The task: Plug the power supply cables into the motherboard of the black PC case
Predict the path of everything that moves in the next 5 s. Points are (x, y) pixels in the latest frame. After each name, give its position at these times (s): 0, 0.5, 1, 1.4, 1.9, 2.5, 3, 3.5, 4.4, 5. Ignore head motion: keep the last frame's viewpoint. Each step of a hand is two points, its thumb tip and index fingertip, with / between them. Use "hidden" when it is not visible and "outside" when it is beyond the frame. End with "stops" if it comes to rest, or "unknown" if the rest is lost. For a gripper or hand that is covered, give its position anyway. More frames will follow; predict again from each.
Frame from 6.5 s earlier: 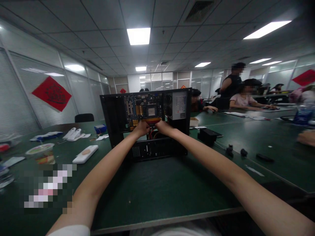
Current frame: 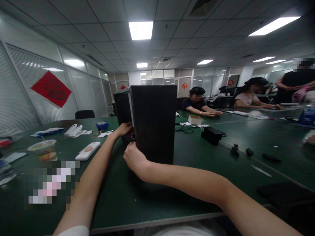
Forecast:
black PC case: (145, 127) (153, 124) (155, 118) stops
multicolored power supply cable bundle: (133, 136) (133, 136) (133, 136) (133, 136) (133, 136) (153, 129) (153, 126) (154, 125) (155, 128) (157, 129)
right hand: (129, 158)/(131, 153) (154, 148)/(156, 141) (171, 134)/(176, 134) (172, 134)/(177, 135) (173, 137)/(179, 137) (153, 130)/(149, 129) (154, 119)/(150, 117) (152, 120)/(152, 116) (160, 121)/(157, 120) (162, 127)/(161, 127)

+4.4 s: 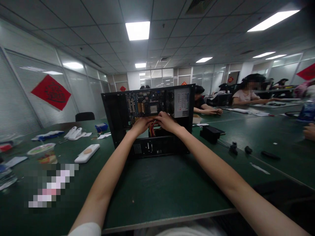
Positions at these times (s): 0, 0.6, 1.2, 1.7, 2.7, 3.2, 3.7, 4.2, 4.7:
left hand: (151, 123)/(156, 120) (151, 126)/(152, 126) stops
right hand: (158, 122)/(154, 121) (160, 128)/(159, 127) (160, 129)/(158, 127) (160, 129)/(159, 127) (156, 127)/(153, 125) (156, 126)/(155, 124) (157, 126)/(156, 125) (159, 125)/(157, 127) (161, 125)/(158, 127)

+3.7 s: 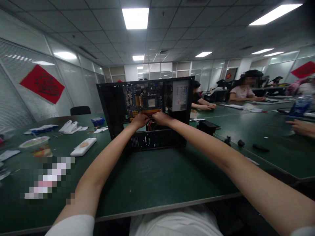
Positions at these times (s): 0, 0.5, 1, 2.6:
left hand: (149, 120)/(149, 121) (150, 120)/(150, 121) (149, 120)/(150, 120) (142, 118)/(142, 128)
right hand: (154, 120)/(153, 119) (156, 119)/(154, 121) (158, 119)/(156, 121) (176, 137)/(176, 138)

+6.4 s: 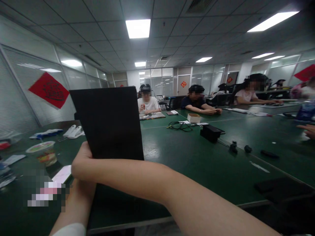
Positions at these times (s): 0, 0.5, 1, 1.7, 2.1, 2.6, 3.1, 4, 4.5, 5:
black PC case: hidden hidden (140, 129) (150, 120) (152, 117) (153, 119) stops
multicolored power supply cable bundle: (158, 129) (158, 129) (158, 129) (158, 129) (158, 129) (158, 129) (153, 126) (163, 122) (164, 121) (162, 119)

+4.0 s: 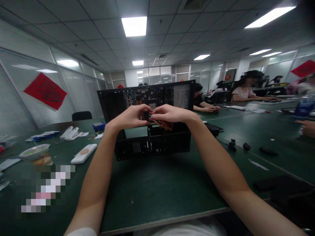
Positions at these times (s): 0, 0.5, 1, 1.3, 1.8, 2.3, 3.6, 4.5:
multicolored power supply cable bundle: (159, 123) (161, 121) (159, 120) (158, 119) (154, 115) (153, 125) (153, 129) (151, 128)
left hand: (150, 123)/(152, 113) (150, 127)/(154, 108) (151, 119)/(150, 118) (150, 117)/(153, 99) (147, 108)/(147, 106) (150, 120)/(153, 120) (148, 124)/(150, 125) (149, 125)/(151, 126)
right hand: (151, 118)/(153, 121) (151, 114)/(156, 120) (153, 112)/(157, 116) (151, 108)/(157, 115) (156, 107)/(149, 101) (158, 119)/(156, 119) (161, 127)/(159, 126) (155, 124)/(154, 122)

